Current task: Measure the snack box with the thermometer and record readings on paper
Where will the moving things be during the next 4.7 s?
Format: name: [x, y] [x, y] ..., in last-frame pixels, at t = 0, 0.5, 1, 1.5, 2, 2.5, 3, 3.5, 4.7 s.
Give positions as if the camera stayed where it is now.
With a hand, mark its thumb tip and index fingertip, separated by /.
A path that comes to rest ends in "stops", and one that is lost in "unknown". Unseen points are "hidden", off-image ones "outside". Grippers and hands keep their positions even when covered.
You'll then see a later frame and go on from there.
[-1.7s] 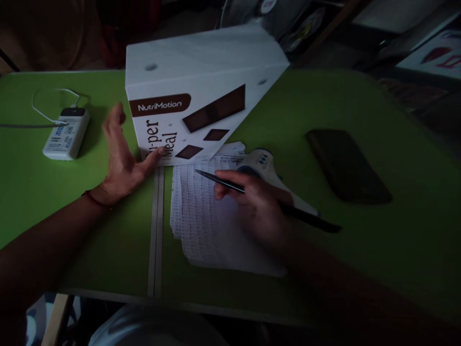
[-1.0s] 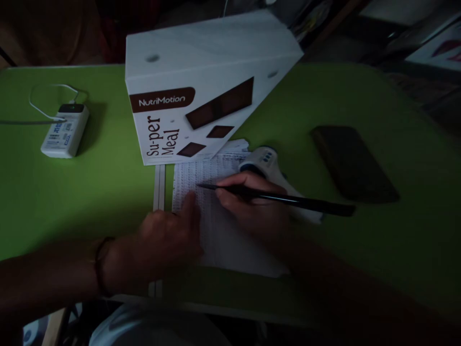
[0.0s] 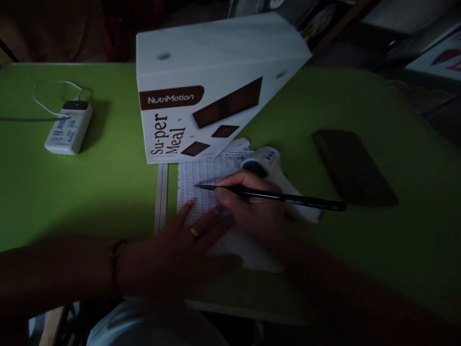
left hand: [196, 312]/[237, 257] [201, 294]/[240, 265] [202, 291]/[242, 265] [202, 289]/[240, 263] [201, 289]/[241, 263] [200, 284]/[240, 264] [199, 289]/[240, 264] [199, 294]/[239, 262] [194, 299]/[237, 262]

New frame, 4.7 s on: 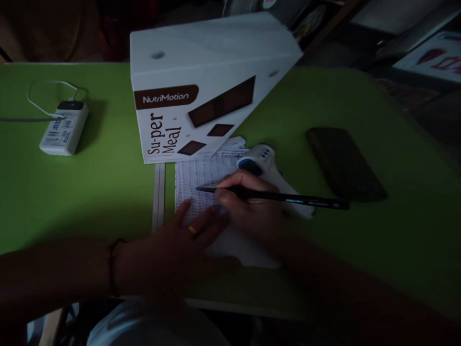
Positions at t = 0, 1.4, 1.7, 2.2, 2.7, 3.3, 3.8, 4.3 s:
left hand: [194, 297]/[235, 260] [194, 295]/[237, 261] [193, 298]/[237, 261] [197, 293]/[236, 261] [193, 296]/[235, 261] [196, 295]/[235, 261] [192, 301]/[237, 261] [192, 314]/[239, 265]
right hand: [217, 189]/[220, 195] [212, 193]/[216, 196] [215, 192]/[218, 197] [215, 191]/[219, 196] [217, 191]/[221, 195] [218, 188]/[221, 192] [213, 193]/[212, 190] [215, 194]/[220, 200]

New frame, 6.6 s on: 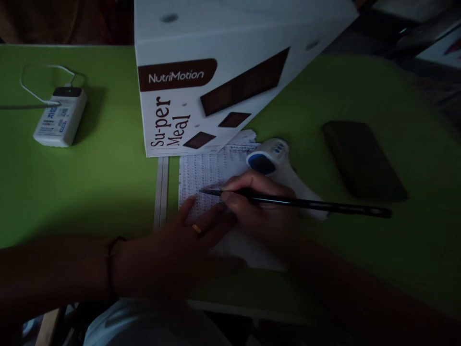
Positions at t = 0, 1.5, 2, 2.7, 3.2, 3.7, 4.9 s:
white NutriMotion snack box: [225, 63] [208, 90] [226, 132] [229, 131] [229, 131] [233, 130] [199, 87]
black pen: [288, 202] [257, 260] stops
white and blue infrared thermometer: [283, 170] [428, 146] [280, 181] [279, 180] [276, 178] [275, 181] [249, 152]
left hand: [193, 310]/[241, 263] [182, 146]/[167, 121] [198, 177]/[182, 140] [208, 180]/[200, 145] [205, 179]/[197, 145] [207, 181]/[199, 147] [170, 141]/[153, 106]
right hand: [220, 193]/[226, 198] [334, 167]/[318, 149] [242, 204]/[232, 204] [240, 197]/[232, 200] [236, 200]/[229, 197] [225, 203]/[226, 197] [239, 164]/[239, 157]

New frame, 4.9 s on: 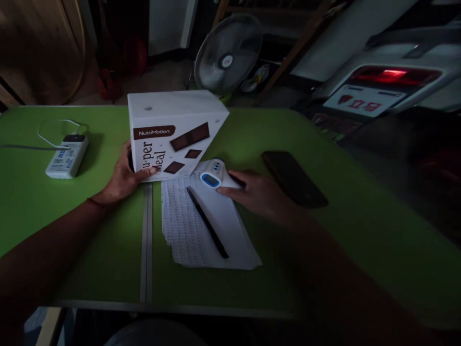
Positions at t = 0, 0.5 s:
left hand: [159, 170]/[145, 146] [162, 188]/[149, 166]
right hand: [218, 187]/[217, 181] [197, 208]/[198, 202]

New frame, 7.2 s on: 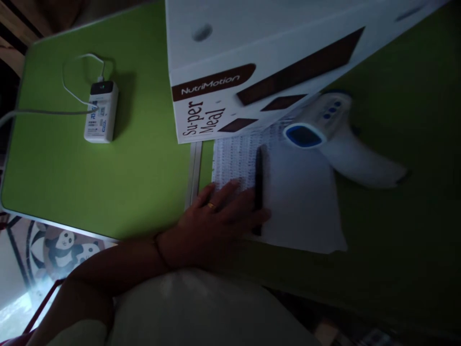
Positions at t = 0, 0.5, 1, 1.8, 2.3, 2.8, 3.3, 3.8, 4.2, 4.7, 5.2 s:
black pen: [259, 189] [259, 189] [259, 189] [376, 202] [349, 178] [331, 182] [329, 184] [330, 184] [332, 185] stops
left hand: [247, 239]/[264, 213] [244, 239]/[264, 214] [245, 239]/[267, 215] [248, 242]/[259, 194] [238, 261]/[252, 213] stops

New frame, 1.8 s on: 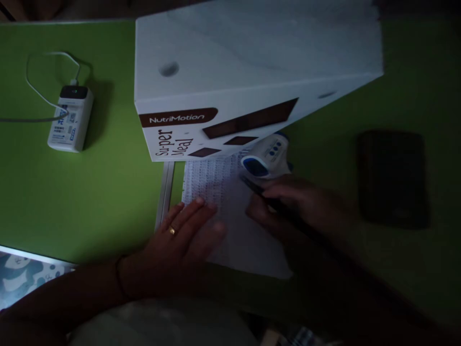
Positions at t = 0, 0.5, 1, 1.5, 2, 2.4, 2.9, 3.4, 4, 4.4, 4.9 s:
black pen: [306, 229] [288, 207] [277, 210] [275, 212] [276, 212] [277, 213] [278, 215] stops
left hand: [213, 266]/[222, 222] [205, 280]/[217, 232] stops
right hand: [239, 197]/[246, 201] [222, 190]/[220, 189] [217, 192]/[218, 195] [215, 193]/[215, 196] [217, 193]/[218, 198] [216, 194]/[218, 199] [217, 196]/[221, 199] [216, 196]/[218, 199] [215, 197]/[219, 203] [215, 199]/[218, 203] [219, 198]/[222, 201]

